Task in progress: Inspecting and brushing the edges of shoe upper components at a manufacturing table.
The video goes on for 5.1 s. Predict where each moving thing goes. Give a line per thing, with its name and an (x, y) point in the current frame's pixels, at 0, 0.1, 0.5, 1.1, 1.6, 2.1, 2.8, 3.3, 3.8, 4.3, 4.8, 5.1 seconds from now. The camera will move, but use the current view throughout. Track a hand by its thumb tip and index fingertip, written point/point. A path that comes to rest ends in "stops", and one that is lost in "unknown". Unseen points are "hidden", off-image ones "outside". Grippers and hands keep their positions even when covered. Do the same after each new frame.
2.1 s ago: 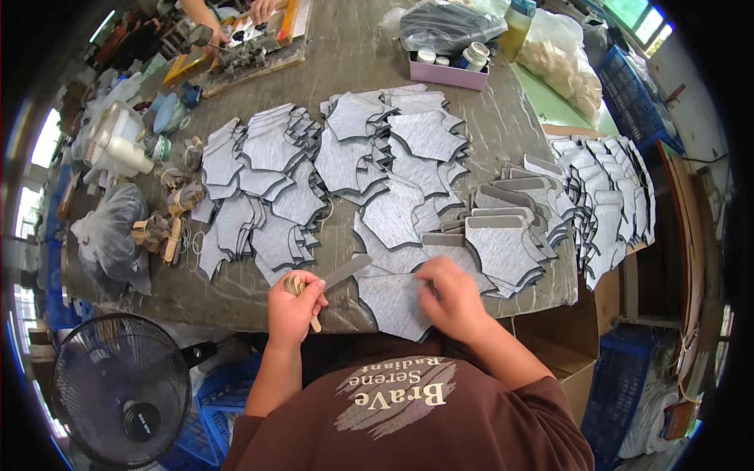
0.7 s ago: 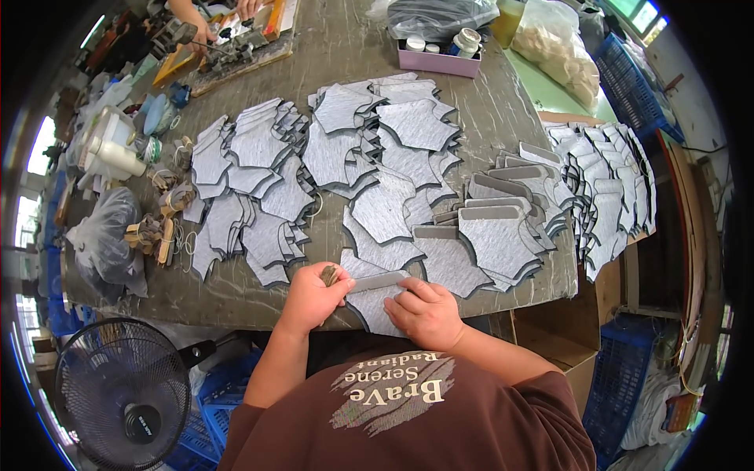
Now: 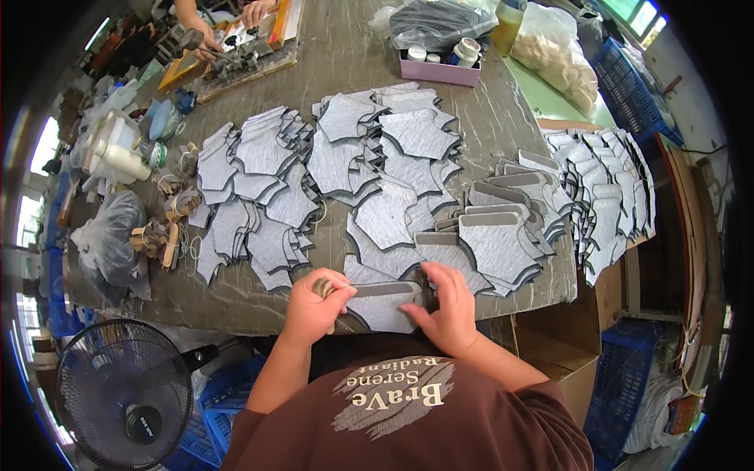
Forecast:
bundle of tan-backed adhesive strips: (323, 288) (328, 284) (339, 289) (357, 296) (373, 302) (367, 297) (363, 301) (365, 292) (339, 279) (318, 268) (322, 269) (333, 266)
grey fabric shoe panel 1: (386, 310) (396, 307) (441, 267) (431, 260) stops
grey fabric shoe panel 2: (385, 214) (385, 214) (384, 207) (376, 289) (375, 277) (375, 277) (375, 277) (375, 277) (375, 277) (369, 297) stops
dark grey adhesive strip 1: (385, 288) (398, 285) (434, 237) stops
dark grey adhesive strip 2: hidden hidden hidden hidden hidden hidden hidden hidden (371, 290) (364, 270) stops
left hand: (351, 291)/(345, 289) (359, 288)/(350, 286) (376, 250)/(387, 224) (396, 337)/(385, 292) (400, 332)/(371, 260) (367, 323)/(372, 259) (348, 291)/(381, 267) (365, 301)/(377, 260) (356, 299)/(351, 295) (338, 271)/(333, 274) (340, 274)/(335, 277) (337, 272)/(331, 271)
right hand: (409, 299)/(416, 280) (422, 297)/(427, 275) (468, 268)/(475, 244) (449, 279)/(450, 270) (382, 307)/(381, 302) (376, 309)/(376, 303) (375, 304)/(372, 307) (373, 305)/(376, 308) (406, 275)/(407, 275) (390, 298)/(390, 289) (392, 297)/(392, 289) (401, 294)/(394, 284)

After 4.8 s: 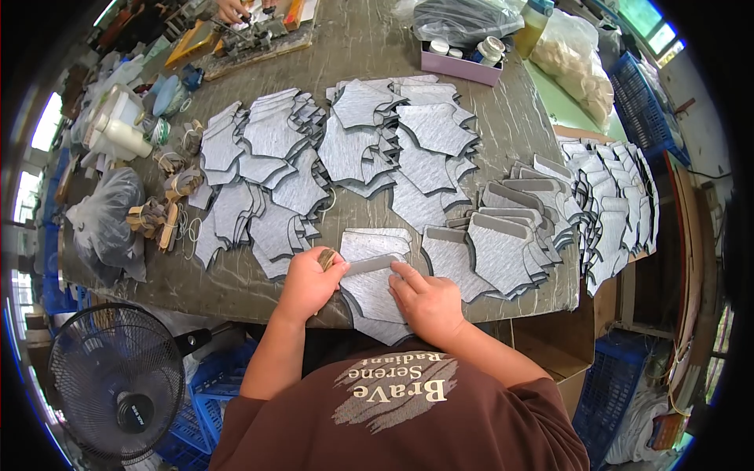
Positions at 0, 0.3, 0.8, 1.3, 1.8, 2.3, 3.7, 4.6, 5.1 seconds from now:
bundle of tan-backed adhesive strips: (326, 259) (338, 257) (321, 269) (396, 278) (395, 280) (396, 280) hidden (293, 273) (289, 270)
grey fabric shoe panel 2: (375, 291) (376, 287) (435, 281) (476, 267) stops
grey fabric shoe panel 3: (375, 245) (375, 245) (375, 245) (375, 245) (375, 245) (375, 245) (375, 245) (375, 245) (363, 271)
dark grey adhesive strip 2: (371, 264) (374, 261) (430, 259) (474, 241) stops
dark grey adhesive strip 3: hidden hidden hidden hidden hidden hidden (408, 295) (345, 247) (339, 246)
left hand: (345, 265)/(339, 268) (342, 264)/(336, 262) (342, 267)/(342, 261) (422, 313)/(404, 247) (415, 313)/(405, 248) (415, 318)/(403, 253) (383, 298)/(382, 294) (314, 266)/(313, 265) (311, 264)/(312, 262)
right hand: (396, 293)/(397, 284) (406, 290)/(401, 279) (464, 256)/(463, 249) (392, 296)/(398, 293) (391, 291)/(395, 295) (392, 293)/(391, 295) (484, 274)/(491, 276) (440, 303)/(442, 293) (386, 307)/(383, 281)

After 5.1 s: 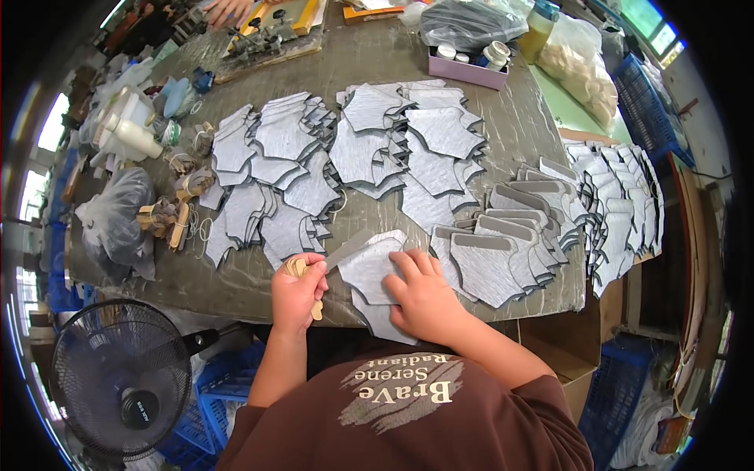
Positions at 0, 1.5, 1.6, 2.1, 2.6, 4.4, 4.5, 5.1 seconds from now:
bundle of tan-backed adhesive strips: (299, 271) (321, 261) (321, 261) (324, 261) (339, 258) hidden hidden (328, 241)
grey fabric shoe panel 3: (372, 271) (367, 272) (367, 273) (367, 274) (369, 274) (480, 266) stops
grey fabric shoe panel 4: (386, 235) (386, 235) (386, 235) (386, 235) (386, 235) (386, 235) (386, 235) (372, 265)
dark grey adhesive strip 3: (349, 247) (369, 255) (369, 256) (367, 256) (369, 254) (467, 241) stops
dark grey adhesive strip 4: hidden hidden hidden hidden hidden (376, 280) (371, 262) (373, 243)
left hand: (321, 265)/(321, 263) (342, 266)/(339, 266) (342, 266)/(339, 266) (342, 265)/(340, 265) (339, 265)/(337, 260) (380, 276)/(381, 266) (359, 264)/(355, 261) (348, 247)/(343, 247)
right hand: (394, 307)/(392, 281) (390, 290)/(389, 279) (390, 290)/(389, 279) (392, 289)/(393, 282) (391, 288)/(392, 272) (389, 278)/(390, 280) (417, 253)/(423, 253) (400, 274)/(395, 265)

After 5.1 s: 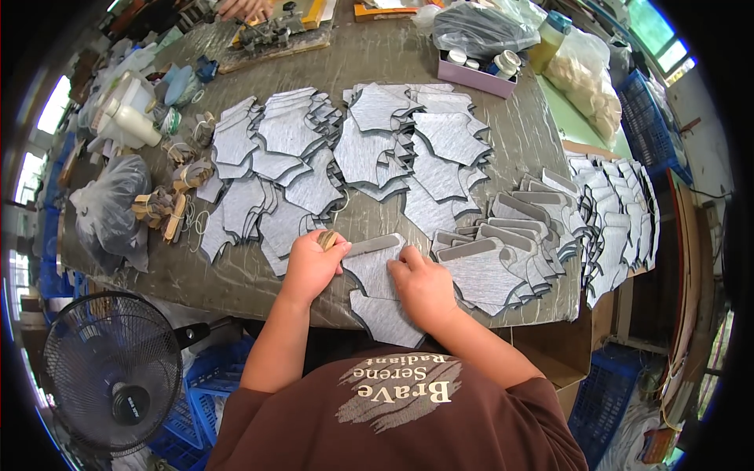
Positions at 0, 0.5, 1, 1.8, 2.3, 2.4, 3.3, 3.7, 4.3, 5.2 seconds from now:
bundle of tan-backed adhesive strips: (328, 240) (334, 241) (317, 257) (358, 278) (386, 293) (388, 296) (329, 260) (352, 264) (362, 265) hidden
grey fabric shoe panel 4: (375, 268) (373, 269) (384, 277) (496, 264) stops
grey fabric shoe panel 5: (388, 319) (388, 319) (388, 319) (388, 319) (388, 319) (388, 319) (388, 319) (398, 299) (397, 299) (466, 279)
dark grey adhesive strip 4: (373, 245) (372, 245) (382, 252) (488, 239) (479, 240) stops
dark grey adhesive strip 5: hidden hidden hidden hidden hidden hidden (383, 262) (397, 275) (398, 274) (465, 256)
left hand: (348, 247)/(342, 247) (348, 247)/(343, 249) (345, 254)/(341, 255) (358, 286)/(353, 275) (409, 330)/(386, 251) (408, 330)/(390, 254) (354, 267)/(351, 267) (369, 272)/(364, 274) (368, 271)/(360, 268) (367, 202)/(372, 166)
right hand: (398, 277)/(394, 268) (401, 283)/(399, 269) (404, 263)/(414, 234) (527, 246)/(532, 225) (390, 302)/(392, 300) (392, 303)/(393, 302) (456, 279)/(458, 280) (416, 308)/(413, 299) (420, 313)/(415, 296) (461, 291)/(471, 265)

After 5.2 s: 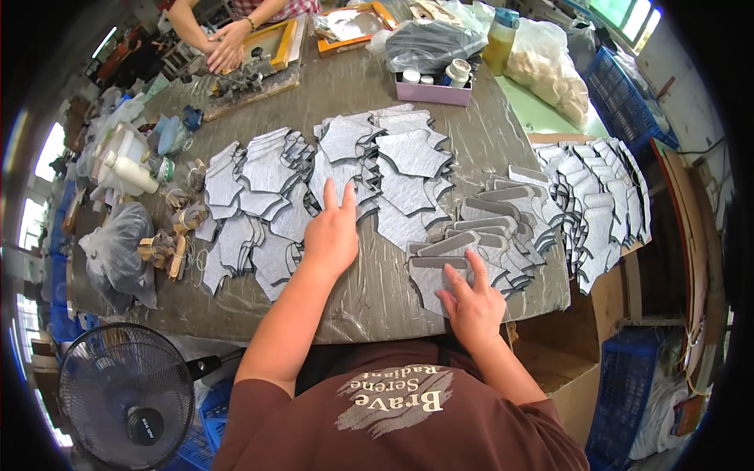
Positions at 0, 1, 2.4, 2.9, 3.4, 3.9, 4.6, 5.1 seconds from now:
bundle of tan-backed adhesive strips: hidden (370, 295) (328, 297) (296, 296) (312, 287) (317, 286) hidden hidden
grey fabric shoe panel 6: (336, 180) (366, 272) (366, 272) (347, 301) (347, 301) (349, 302) (396, 304) (418, 288)
dark grey adhesive strip 6: hidden hidden (364, 277) (335, 282) (345, 281) (345, 281) (388, 280) (408, 269)
left hand: (347, 226)/(347, 193) (360, 314)/(377, 267) (338, 284)/(344, 280) (314, 292)/(309, 292) (331, 291)/(328, 293) (332, 290)/(329, 291) (317, 290)/(309, 278) (302, 288)/(292, 283)
right hand: (445, 297)/(449, 270) (386, 307)/(386, 301) (438, 273)/(449, 278) (373, 316)/(376, 300) (375, 311)/(377, 299) (385, 314)/(380, 300) (433, 282)/(436, 263) (433, 279)/(433, 263)

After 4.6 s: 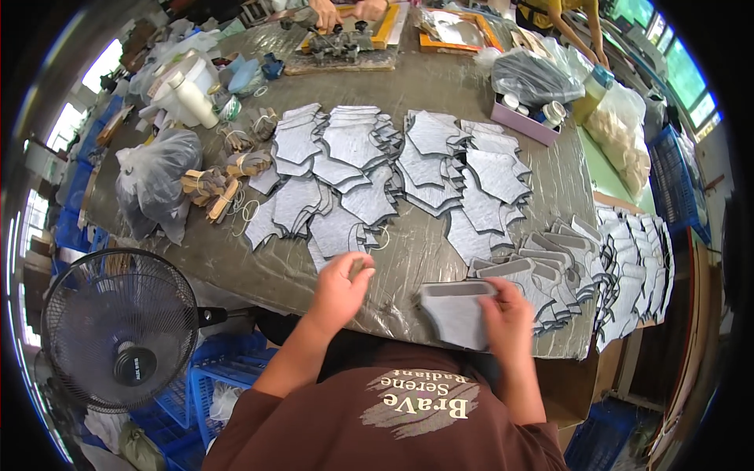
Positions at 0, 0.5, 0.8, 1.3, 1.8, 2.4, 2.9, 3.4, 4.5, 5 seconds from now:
bundle of tan-backed adhesive strips: hidden hidden hidden (427, 312) (420, 309) (381, 292) (351, 279) (368, 279) (382, 287) (431, 308)
grey fabric shoe panel 6: (457, 313) (481, 304) (470, 304) (490, 305) (490, 305) (490, 305) (490, 305) (490, 305) (490, 305) hidden
grey fabric shoe panel 7: (335, 233) (338, 229) (403, 292) (436, 291) (436, 291) (436, 291) (436, 291) (412, 312) (497, 302) (499, 301)
small stack of grey fabric panels: (362, 237) (364, 235) (402, 253) (415, 256) stops
dark grey adhesive strip 6: (456, 288) (481, 283) (469, 287) (485, 283) (485, 283) (485, 283) (485, 283) (485, 283) hidden hidden
dark grey adhesive strip 7: hidden hidden hidden hidden hidden (420, 313) (405, 283) (412, 290) (499, 280) (498, 281)
tan backing paper scraps: hidden hidden hidden hidden hidden (445, 332) (479, 320) hidden (527, 294) (447, 317)
left hand: (370, 275)/(365, 262) (351, 269)/(343, 260) (430, 328)/(420, 310) (443, 343)/(430, 275) (437, 339)/(424, 274) (410, 302)/(422, 300) (378, 292)/(373, 291) (386, 289)/(380, 289) (386, 297)/(395, 277) (442, 350)/(439, 279)
right hand: (483, 301)/(491, 284) (486, 299)/(491, 284) (481, 294)/(483, 285) (425, 320)/(430, 321) (421, 319)/(422, 320) (429, 315)/(428, 317) (487, 294)/(488, 292) (431, 327)/(424, 311) (520, 297)/(521, 279) (428, 320)/(431, 324)

